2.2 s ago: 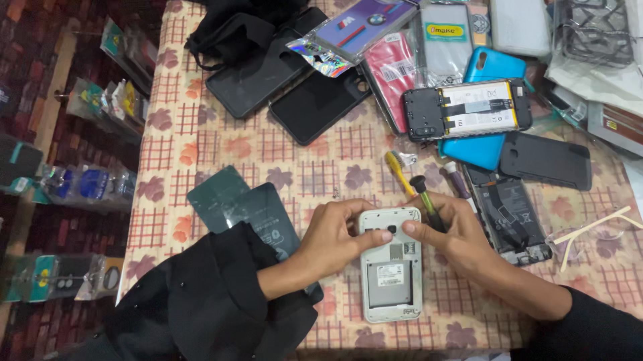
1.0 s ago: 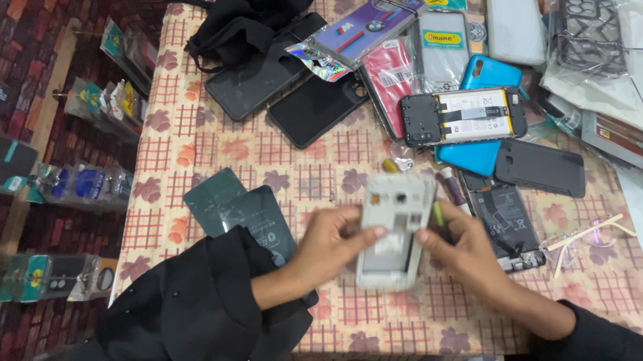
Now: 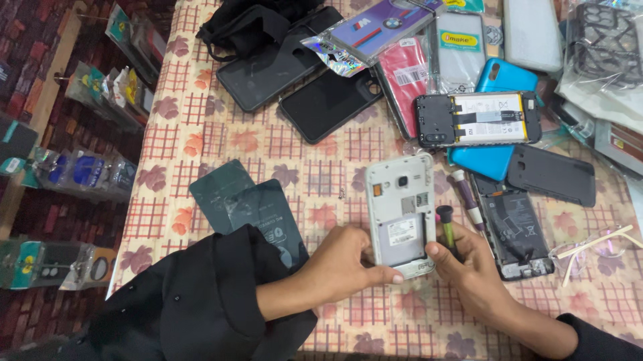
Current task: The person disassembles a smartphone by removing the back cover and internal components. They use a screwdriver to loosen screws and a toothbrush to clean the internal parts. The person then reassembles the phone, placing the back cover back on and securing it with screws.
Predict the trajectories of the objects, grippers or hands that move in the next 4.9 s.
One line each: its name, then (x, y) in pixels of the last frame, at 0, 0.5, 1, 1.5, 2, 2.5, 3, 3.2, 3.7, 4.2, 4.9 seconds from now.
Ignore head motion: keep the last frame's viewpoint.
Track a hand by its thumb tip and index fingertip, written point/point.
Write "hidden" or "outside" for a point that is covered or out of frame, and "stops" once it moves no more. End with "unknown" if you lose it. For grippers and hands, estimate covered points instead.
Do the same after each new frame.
white smartphone with open back: (402, 217) (388, 215) (400, 201) (397, 265) stops
green and black screwdriver: (448, 235) (439, 246) (445, 237) (447, 218) (482, 204) (495, 232) (505, 222) (510, 230) (480, 238) (481, 239) (471, 243)
yellow and pink toothbrush: (418, 171) (418, 171) (418, 171) (418, 171) (443, 195) (441, 202) stops
left hand: (398, 278)/(392, 266) (395, 276)/(390, 261) (389, 267)/(379, 236) (392, 322)/(386, 233) (397, 311)/(378, 236) (334, 182)/(340, 169) (338, 189)/(334, 185) (356, 198)/(351, 191) (367, 218)/(377, 207) (364, 221)/(378, 210) (366, 220)/(372, 215)
right hand: (430, 246)/(424, 248) (415, 264)/(407, 257) (418, 267)/(420, 229) (432, 225)/(439, 191) (466, 208)/(480, 182) (463, 242)/(517, 229) (478, 221)/(533, 225) (484, 227)/(549, 225) (458, 240)/(514, 238) (459, 242)/(512, 242) (457, 245)/(503, 249)

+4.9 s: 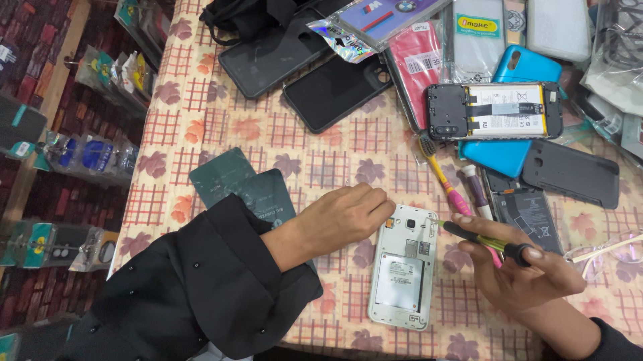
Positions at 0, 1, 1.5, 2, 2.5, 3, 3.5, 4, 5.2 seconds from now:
green and black screwdriver: (485, 241) (483, 238) (477, 230) (476, 230) (479, 230) (476, 230) (474, 230) (472, 232) (432, 191)
left hand: (374, 213)/(381, 207) (380, 211)/(380, 204) (377, 213)/(386, 200) (378, 214)/(385, 202) (386, 213)/(390, 199) (390, 205)/(389, 199) (392, 205)/(388, 198) (391, 207)/(387, 200) (323, 174)/(331, 166)
right hand: (469, 241)/(521, 249) (458, 243)/(519, 244) (454, 234)/(508, 236) (452, 237)/(510, 238) (456, 235)/(511, 236) (451, 234)/(507, 236) (450, 234)/(504, 236) (449, 237)/(504, 238) (419, 208)/(462, 178)

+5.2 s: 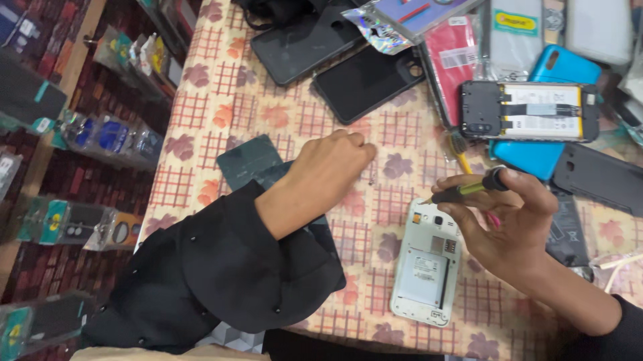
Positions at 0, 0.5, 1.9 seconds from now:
green and black screwdriver: (466, 190) (469, 195) (453, 194)
left hand: (351, 166)/(359, 159) (363, 172)/(366, 171) (365, 174)/(371, 168)
right hand: (448, 207)/(503, 178) (450, 206)/(503, 185) (435, 208)/(480, 187)

